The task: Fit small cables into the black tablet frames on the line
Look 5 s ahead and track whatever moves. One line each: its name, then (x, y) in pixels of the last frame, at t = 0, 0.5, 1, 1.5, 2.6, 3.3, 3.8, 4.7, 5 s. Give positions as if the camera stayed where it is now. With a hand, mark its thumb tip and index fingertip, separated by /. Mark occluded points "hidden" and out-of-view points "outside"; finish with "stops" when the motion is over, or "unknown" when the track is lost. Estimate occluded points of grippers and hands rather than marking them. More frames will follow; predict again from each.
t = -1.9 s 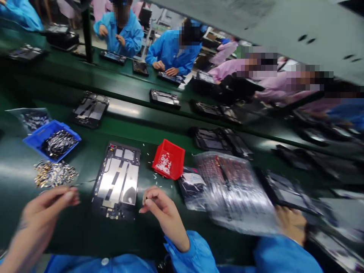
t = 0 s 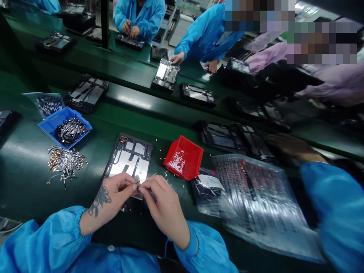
black tablet frame with silver panels: (129, 168) (129, 168) (129, 168) (129, 168) (129, 168) (129, 168) (126, 177) (131, 175) (131, 175)
thin black cable: (139, 183) (145, 174) (154, 173) (199, 160) (196, 158) (184, 159) (141, 170) (116, 167) (113, 160)
left hand: (137, 186)/(136, 188) (145, 186)/(139, 183) (155, 186)/(147, 178) (203, 176)/(198, 163) (194, 162)/(194, 164) (182, 155)/(185, 157) (115, 162)/(116, 156) (115, 169)/(110, 177) (111, 164)/(109, 172)
right hand: (143, 187)/(141, 191) (147, 185)/(144, 188) (156, 185)/(152, 187) (204, 155)/(199, 160) (201, 153)/(196, 160) (193, 161)/(188, 162) (145, 170)/(143, 170) (117, 168)/(122, 178) (118, 177)/(121, 185)

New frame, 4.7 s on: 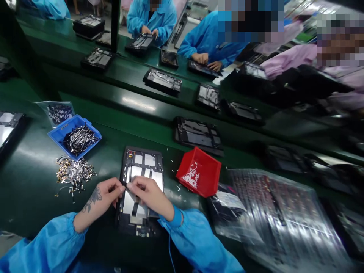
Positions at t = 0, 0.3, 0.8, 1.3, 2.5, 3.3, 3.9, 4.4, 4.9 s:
black tablet frame with silver panels: (140, 191) (140, 191) (140, 191) (140, 191) (140, 191) (140, 191) (140, 191) (142, 193) (149, 134)
black tablet frame with silver panels: (198, 134) (198, 134) (198, 134) (198, 134) (198, 134) (198, 134) (198, 134) (160, 124) (200, 83)
left hand: (126, 185)/(120, 194) (122, 180)/(119, 188) (123, 180)/(122, 179) (122, 185)/(121, 175) (125, 186)/(132, 188) (122, 187)/(133, 183) (122, 186)/(133, 183) (124, 232)/(147, 223) (131, 153)/(146, 145)
right hand: (128, 184)/(132, 195) (129, 195)/(132, 204) (131, 181)/(137, 188) (131, 183)/(132, 191) (134, 174)/(134, 177) (134, 175)/(136, 176) (133, 165)/(142, 164) (177, 127)/(183, 132) (233, 80)/(218, 86)

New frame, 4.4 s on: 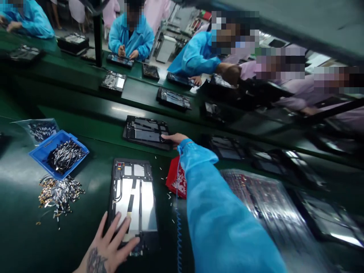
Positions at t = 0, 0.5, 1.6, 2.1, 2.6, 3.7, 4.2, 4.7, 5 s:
black tablet frame with silver panels: (134, 205) (136, 144) (116, 124) stops
black tablet frame with silver panels: (147, 132) (177, 96) (132, 201) stops
thin black cable: hidden hidden hidden (33, 203) (104, 218) (137, 212) (128, 210) (124, 208) (143, 206)
left hand: (117, 253)/(140, 238) (120, 164)/(135, 155) (47, 203)/(51, 206) (20, 219)/(29, 208) (98, 225)/(94, 217) (144, 214)/(136, 214) (144, 223)/(137, 218) (142, 221)/(139, 218) (157, 213)/(145, 205)
right hand: (162, 135)/(168, 139) (200, 94)/(190, 99) (177, 212)/(170, 197) unknown

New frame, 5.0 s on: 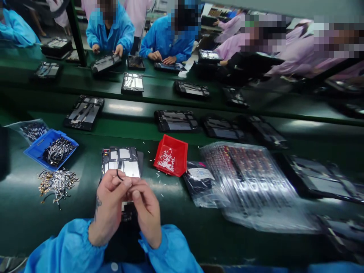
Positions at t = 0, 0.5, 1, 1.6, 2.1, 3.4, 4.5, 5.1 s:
thin black cable: (120, 177) (179, 164) (178, 152) (175, 153) (172, 153) (111, 183) (106, 176) (111, 171)
left hand: (130, 179)/(123, 176) (188, 172)/(181, 171) (180, 154)/(179, 157) (168, 155)/(172, 155) (171, 154)/(173, 157) (107, 189)/(106, 198) (103, 182)/(102, 175) (103, 182)/(112, 177)
right hand: (138, 188)/(131, 193) (178, 152)/(178, 160) (184, 148)/(182, 152) (186, 145)/(179, 154) (178, 153)/(175, 155) (107, 187)/(114, 190) (105, 174)/(105, 177) (111, 169)/(112, 171)

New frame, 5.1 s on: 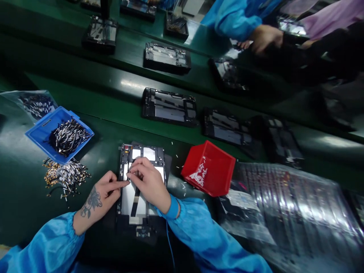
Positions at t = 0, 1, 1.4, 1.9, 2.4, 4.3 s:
black tablet frame with silver panels: (141, 191) (141, 191) (142, 191) (142, 150) (140, 90) (104, 88)
black tablet frame with silver panels: (169, 106) (169, 106) (155, 102) (148, 92) hidden (142, 186)
left hand: (118, 187)/(130, 183) (118, 186)/(130, 183) (123, 211)/(136, 197) (135, 185)/(140, 165) (127, 114)/(132, 100) (100, 226)/(93, 210)
right hand: (130, 173)/(131, 176) (133, 163)/(137, 165) (171, 117)/(175, 119) (167, 90)/(168, 97) unknown

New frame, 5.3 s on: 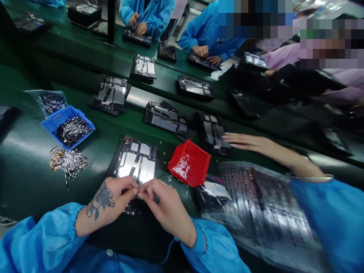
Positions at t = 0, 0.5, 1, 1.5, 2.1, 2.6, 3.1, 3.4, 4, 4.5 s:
thin black cable: (144, 184) (143, 184) (199, 176) (209, 163) (201, 164) (200, 162) (189, 155) (169, 155) (124, 173) (122, 164)
left hand: (137, 189)/(138, 194) (144, 192)/(141, 188) (206, 193)/(190, 176) (206, 162)/(203, 166) (193, 164)/(197, 168) (198, 162)/(198, 167) (187, 157)/(189, 159) (176, 155)/(174, 150) (114, 175)/(114, 175) (115, 166)/(115, 157)
right hand: (144, 191)/(153, 201) (141, 191)/(154, 187) (214, 168)/(211, 176) (218, 166)/(210, 164) (217, 158)/(204, 166) (208, 165)/(199, 163) (207, 165)/(199, 167) (160, 161)/(157, 165) (121, 175)/(129, 182) (123, 167)/(129, 172)

